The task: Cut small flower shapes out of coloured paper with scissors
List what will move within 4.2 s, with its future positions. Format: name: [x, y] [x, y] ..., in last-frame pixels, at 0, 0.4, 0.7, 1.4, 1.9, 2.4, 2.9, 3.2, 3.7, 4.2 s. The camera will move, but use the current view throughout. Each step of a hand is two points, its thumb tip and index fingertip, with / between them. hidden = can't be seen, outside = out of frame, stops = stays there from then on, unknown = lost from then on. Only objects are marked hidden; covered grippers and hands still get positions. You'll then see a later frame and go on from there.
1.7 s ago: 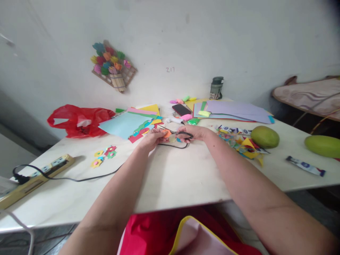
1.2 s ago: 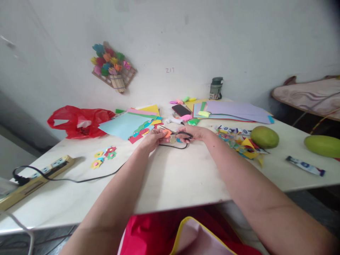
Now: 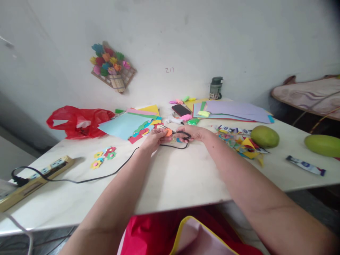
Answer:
black-handled scissors: [175, 132] [175, 132] [174, 133] [179, 123] [176, 125] [174, 125] [180, 127] [181, 128] [182, 132] [181, 133]
left hand: [168, 131]/[166, 133] [169, 131]/[166, 133] [169, 131]/[167, 133] [172, 136]/[169, 134] [175, 138]/[172, 134] [171, 133]/[166, 133] [166, 129]/[164, 131] [169, 128]/[165, 130] [171, 131]/[168, 131] [171, 133]/[169, 134]
right hand: [173, 136]/[178, 138] [172, 135]/[179, 138] [171, 137]/[178, 139] [176, 133]/[176, 128] [175, 134]/[174, 128] [173, 135]/[173, 129] [175, 134]/[179, 131] [177, 133]/[183, 134] [178, 136]/[185, 137] [178, 139]/[184, 139]

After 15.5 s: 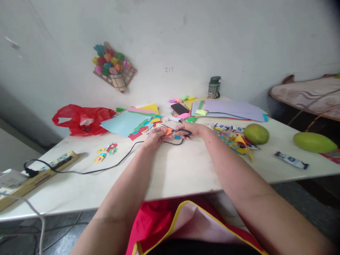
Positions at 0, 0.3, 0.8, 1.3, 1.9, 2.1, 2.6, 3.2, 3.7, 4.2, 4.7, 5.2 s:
black-handled scissors: [176, 130] [176, 130] [176, 130] [177, 131] [176, 130] [176, 130] [175, 130] [177, 123] [173, 123] [173, 122] [175, 128] [176, 129]
left hand: [168, 131]/[167, 131] [168, 131]/[167, 131] [168, 131]/[167, 132] [168, 131]/[167, 132] [168, 131]/[167, 132] [168, 131]/[167, 131] [168, 130]/[167, 132] [170, 132]/[167, 132] [173, 135]/[170, 130] [170, 131]/[166, 131] [169, 130]/[166, 130] [167, 129]/[165, 131]
right hand: [176, 135]/[181, 135] [175, 135]/[180, 135] [176, 136]/[181, 136] [176, 136]/[181, 136] [175, 135]/[180, 135] [175, 136]/[180, 135] [173, 136]/[179, 136] [176, 132]/[176, 128] [174, 132]/[172, 127] [171, 131]/[171, 124] [172, 134]/[177, 134] [174, 135]/[179, 135]

